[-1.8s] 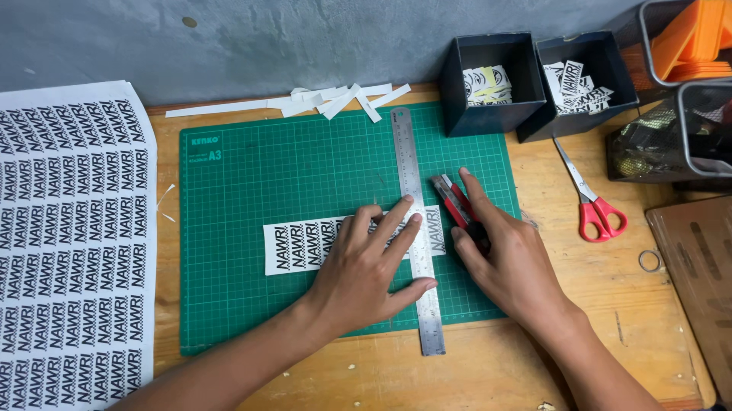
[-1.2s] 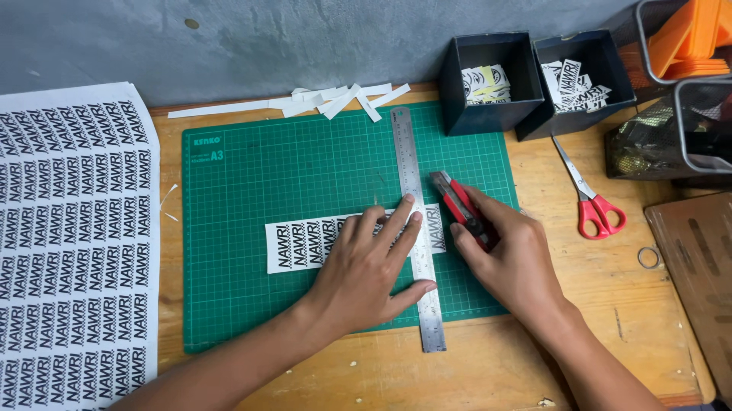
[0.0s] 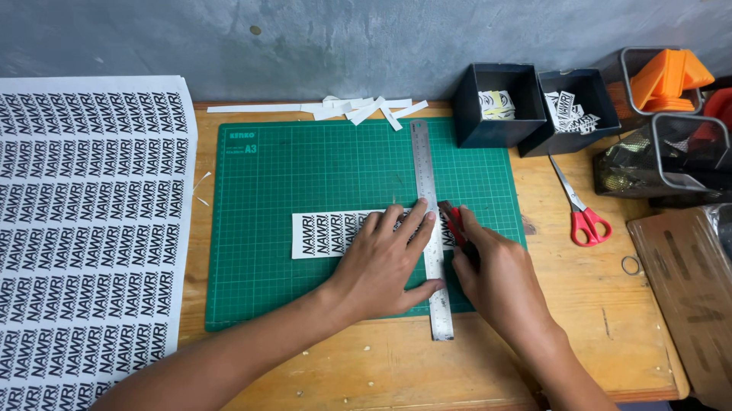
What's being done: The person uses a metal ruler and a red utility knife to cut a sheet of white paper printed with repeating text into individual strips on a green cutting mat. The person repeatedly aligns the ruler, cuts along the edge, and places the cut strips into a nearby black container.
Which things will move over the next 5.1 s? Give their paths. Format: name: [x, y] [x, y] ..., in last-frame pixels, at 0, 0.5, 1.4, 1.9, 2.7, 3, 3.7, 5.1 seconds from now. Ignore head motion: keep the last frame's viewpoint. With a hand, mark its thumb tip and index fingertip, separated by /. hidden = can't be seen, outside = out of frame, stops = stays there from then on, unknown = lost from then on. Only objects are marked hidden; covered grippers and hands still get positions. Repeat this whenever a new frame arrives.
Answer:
red utility knife: [457, 229] [472, 220] [485, 199] [456, 233] [446, 235] [449, 260] [450, 279] [561, 221]
small cut NAWRI label: hidden hidden hidden hidden hidden [444, 226] [454, 231] [552, 148]
left hand: [440, 285]/[431, 219] [445, 284]/[432, 216] [442, 283]/[434, 221] [438, 286]/[433, 226] [441, 288]/[430, 230] [441, 285]/[435, 223] [441, 284]/[450, 227] [503, 221]/[557, 157]
right hand: [460, 254]/[460, 213] [476, 242]/[472, 198] [479, 217]/[486, 179] [454, 251]/[456, 208] [454, 264]/[451, 214] [453, 292]/[455, 239] [454, 314]/[458, 257] [557, 228]/[544, 177]

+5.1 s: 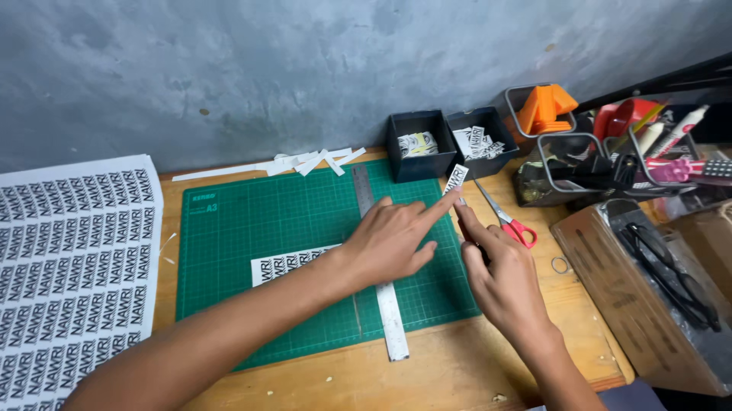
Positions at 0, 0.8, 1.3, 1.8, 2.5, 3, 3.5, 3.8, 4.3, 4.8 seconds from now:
red utility knife: [472, 237] [451, 237] [421, 238] [414, 235] stops
long white paper strip printed with NAWRI: [313, 267] [313, 267] [333, 272] [332, 270] stops
left hand: [431, 245]/[459, 186] [374, 248]/[397, 211] [360, 266]/[367, 234] [383, 290]/[379, 248] [391, 296]/[378, 241] stops
right hand: [469, 244]/[453, 203] [452, 249]/[432, 220] [422, 248]/[407, 217] [418, 249]/[404, 215] [415, 253]/[402, 216] stops

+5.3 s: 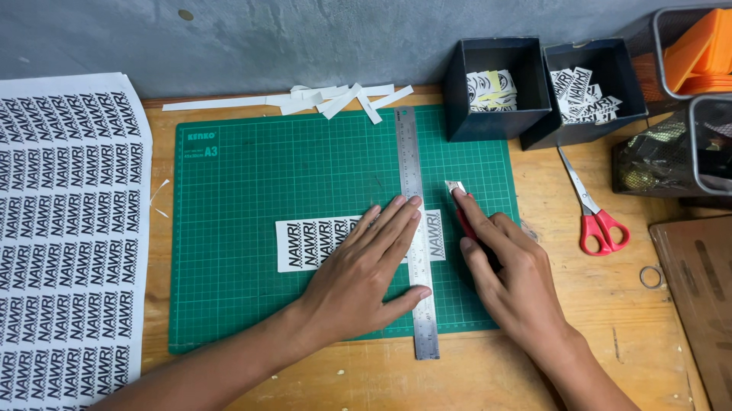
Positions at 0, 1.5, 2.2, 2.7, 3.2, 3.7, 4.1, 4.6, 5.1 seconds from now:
red utility knife: [467, 219] [469, 221] [461, 233] [491, 217] [470, 223] [481, 218] [462, 233] [438, 241] [432, 245]
left hand: [431, 289]/[422, 214] [428, 291]/[418, 231] [428, 290]/[416, 232] [428, 290]/[416, 232] [430, 290]/[416, 233] [428, 292]/[418, 230] [428, 291]/[415, 238] [423, 291]/[412, 247] [420, 292]/[414, 247]
right hand: [467, 240]/[458, 189] [468, 243]/[472, 185] [464, 257]/[467, 191] [478, 242]/[499, 208] [439, 267]/[484, 178] [459, 246]/[483, 194] [461, 258]/[471, 211] [434, 270]/[440, 220] [439, 282]/[438, 221]

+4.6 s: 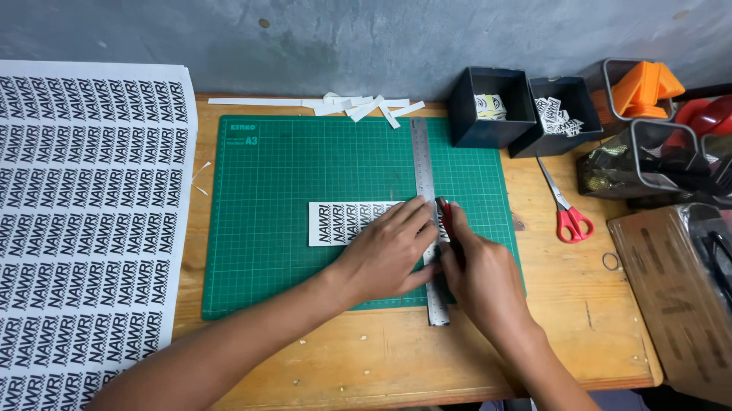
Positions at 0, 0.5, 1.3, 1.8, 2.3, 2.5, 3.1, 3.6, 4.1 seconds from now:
red utility knife: [450, 226] [445, 228] [448, 266] [449, 272] [463, 274] [457, 272] [499, 249] [576, 177] [571, 175]
small cut NAWRI label: hidden hidden [444, 221] [446, 222] [446, 223] [447, 224] [497, 191] [586, 114] hidden
left hand: [439, 265]/[430, 228] [435, 267]/[431, 230] [437, 264]/[429, 237] [439, 266]/[444, 224] [443, 268]/[444, 224] [443, 268]/[445, 226] [449, 267]/[476, 205] [515, 192]/[573, 130] [517, 165]/[553, 107]
right hand: [447, 250]/[451, 209] [452, 260]/[451, 209] [459, 307]/[456, 245] [457, 311]/[457, 250] [461, 292]/[470, 245] [462, 287]/[447, 243] [497, 265]/[489, 215] [576, 193]/[572, 148] [570, 191]/[556, 156]

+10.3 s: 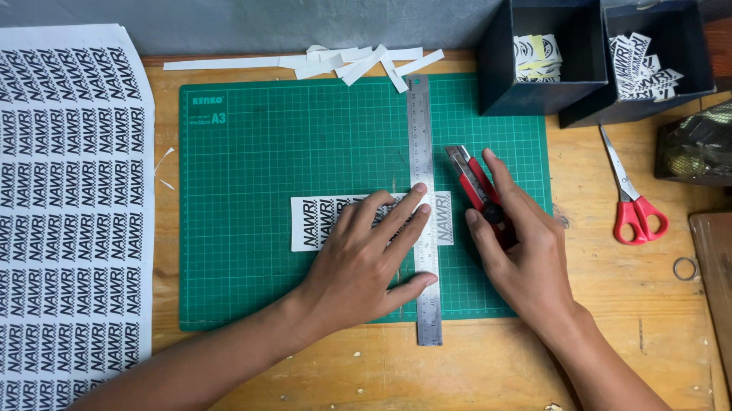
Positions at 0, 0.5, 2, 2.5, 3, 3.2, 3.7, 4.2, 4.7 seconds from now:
red utility knife: [477, 186] [476, 186] [484, 189] [471, 212] [453, 223] [452, 222] [449, 223] [449, 253] [451, 280]
left hand: [436, 274]/[427, 209] [436, 274]/[427, 209] [436, 276]/[425, 214] [429, 279]/[421, 219] stops
right hand: [473, 214]/[488, 154] [472, 214]/[487, 155] [479, 214]/[488, 162] [474, 238]/[474, 189] [462, 257]/[458, 205] [464, 256]/[455, 205] [463, 255]/[450, 195] [457, 295]/[452, 228] [455, 320]/[458, 259]

